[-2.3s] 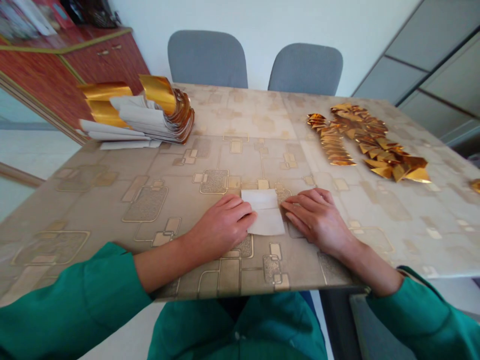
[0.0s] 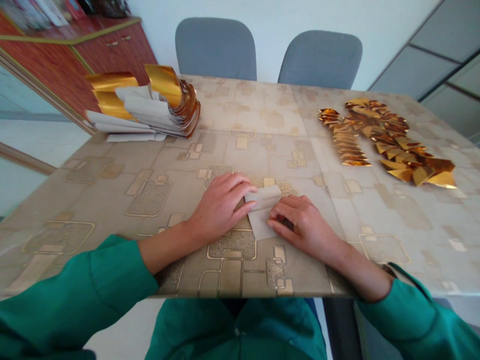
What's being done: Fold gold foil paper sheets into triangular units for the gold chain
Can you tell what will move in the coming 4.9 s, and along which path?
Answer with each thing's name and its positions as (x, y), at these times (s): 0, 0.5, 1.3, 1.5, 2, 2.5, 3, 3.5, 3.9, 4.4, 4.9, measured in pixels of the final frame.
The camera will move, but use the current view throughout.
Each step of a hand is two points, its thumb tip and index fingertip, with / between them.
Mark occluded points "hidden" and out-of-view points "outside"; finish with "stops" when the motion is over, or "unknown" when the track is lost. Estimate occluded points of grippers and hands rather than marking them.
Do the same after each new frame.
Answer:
gold foil paper sheet with white back: (263, 210) (263, 211) (269, 214) (270, 214) (270, 213) (273, 210) (268, 206) stops
left hand: (255, 202)/(255, 194) (252, 201)/(257, 195) (260, 227)/(266, 215) (259, 227)/(266, 213) (258, 227)/(263, 216) (256, 238)/(267, 225) (263, 240)/(272, 222) (262, 225)/(263, 219) (261, 219)/(260, 218) stops
right hand: (269, 221)/(274, 224) (270, 221)/(274, 225) (275, 224)/(272, 227) (278, 219)/(278, 221) (278, 208)/(273, 203) (280, 195)/(275, 194) (283, 207)/(269, 206) (280, 214)/(270, 219) (271, 229)/(273, 223) stops

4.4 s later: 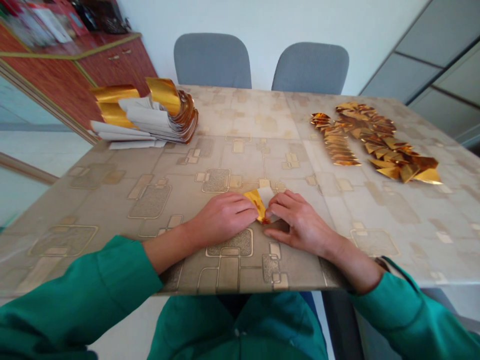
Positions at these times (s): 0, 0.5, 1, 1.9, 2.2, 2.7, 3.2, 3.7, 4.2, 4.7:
left hand: (255, 217)/(256, 217) (257, 217)/(256, 219) (258, 221)/(257, 220) (258, 218)/(256, 219) (258, 214)/(253, 216) (258, 212)/(249, 212) (258, 212)/(249, 211) (257, 210)/(250, 209) (254, 225)/(260, 220) (257, 227)/(261, 220)
right hand: (265, 229)/(268, 222) (266, 226)/(268, 224) (265, 227)/(268, 222) (266, 226)/(268, 225) (265, 223)/(270, 224) (266, 218)/(273, 223) (266, 219)/(266, 220) (267, 218)/(269, 225) (267, 219)/(267, 225) (270, 216)/(263, 215)

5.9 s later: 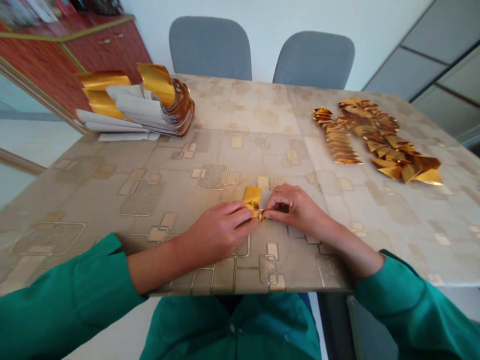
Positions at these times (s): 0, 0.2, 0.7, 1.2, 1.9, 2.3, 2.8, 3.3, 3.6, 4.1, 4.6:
left hand: (249, 230)/(257, 222) (250, 228)/(255, 223) (248, 233)/(261, 223) (250, 229)/(257, 224) (248, 218)/(251, 217) (250, 220)/(251, 219) (251, 211)/(254, 209) (258, 220)/(254, 216) (255, 225)/(251, 222) (253, 225)/(248, 227) (249, 230)/(259, 222)
right hand: (263, 213)/(270, 215) (263, 213)/(270, 215) (263, 210)/(268, 196) (268, 213)/(261, 210) (262, 224)/(260, 212) (259, 223)/(254, 201) (267, 227)/(262, 207) (262, 231)/(265, 215) (270, 225)/(270, 224) (265, 215)/(271, 220) (265, 213)/(273, 219)

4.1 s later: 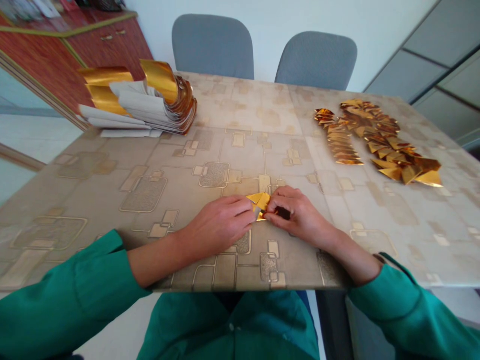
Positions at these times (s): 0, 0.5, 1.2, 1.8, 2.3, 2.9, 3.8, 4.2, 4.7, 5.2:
left hand: (254, 223)/(250, 225) (251, 228)/(260, 220) (249, 228)/(258, 221) (248, 228)/(259, 221) (253, 226)/(256, 223) (257, 209)/(257, 210) (249, 220)/(254, 216) (249, 226)/(257, 218) (247, 226)/(257, 215) (252, 229)/(257, 219)
right hand: (266, 213)/(273, 218) (266, 212)/(275, 218) (262, 212)/(273, 217) (271, 212)/(272, 206) (278, 209)/(276, 205) (275, 211)/(268, 207) (270, 221)/(263, 218) (265, 211)/(267, 213) (264, 209)/(269, 215) (262, 206)/(270, 214)

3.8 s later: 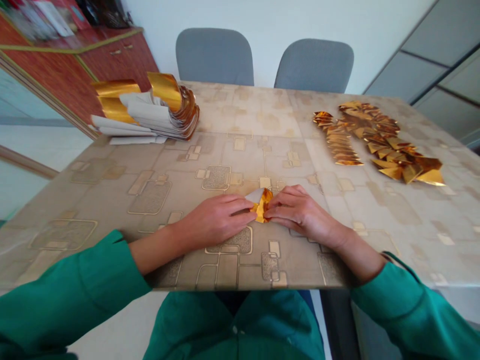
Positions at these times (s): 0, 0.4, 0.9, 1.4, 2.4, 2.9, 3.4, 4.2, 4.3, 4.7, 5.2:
left hand: (250, 221)/(255, 217) (250, 226)/(258, 219) (249, 226)/(258, 216) (253, 229)/(258, 220) (250, 228)/(260, 218) (255, 232)/(261, 218) (253, 253)/(260, 220) (254, 240)/(261, 222) (254, 238)/(260, 222) (251, 226)/(245, 218) (250, 224)/(253, 218)
right hand: (270, 222)/(264, 219) (266, 211)/(268, 214) (265, 210)/(270, 215) (263, 208)/(271, 215) (272, 201)/(279, 192) (270, 211)/(270, 215) (283, 203)/(280, 210) (268, 202)/(270, 205) (266, 202)/(268, 206) (265, 214)/(258, 214) (260, 215)/(256, 216)

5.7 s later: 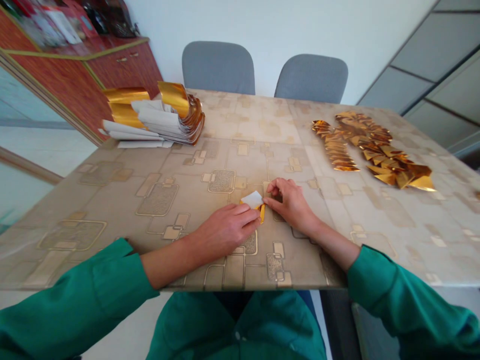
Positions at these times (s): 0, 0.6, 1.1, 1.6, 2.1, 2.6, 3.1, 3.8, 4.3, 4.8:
left hand: (255, 226)/(259, 222) (252, 226)/(262, 220) (253, 229)/(261, 226) (246, 222)/(247, 221) (245, 220)/(241, 222) (245, 216)/(244, 215) (241, 207)/(240, 207) (238, 205)/(238, 206) (247, 210)/(252, 210) (248, 200)/(252, 203)
right hand: (265, 200)/(268, 195) (264, 201)/(268, 197) (265, 214)/(261, 215) (264, 218)/(257, 211) (262, 219)/(260, 217) (261, 215)/(258, 217) (260, 206)/(255, 200) (261, 206)/(260, 210) (262, 206)/(261, 210) (259, 210)/(258, 213)

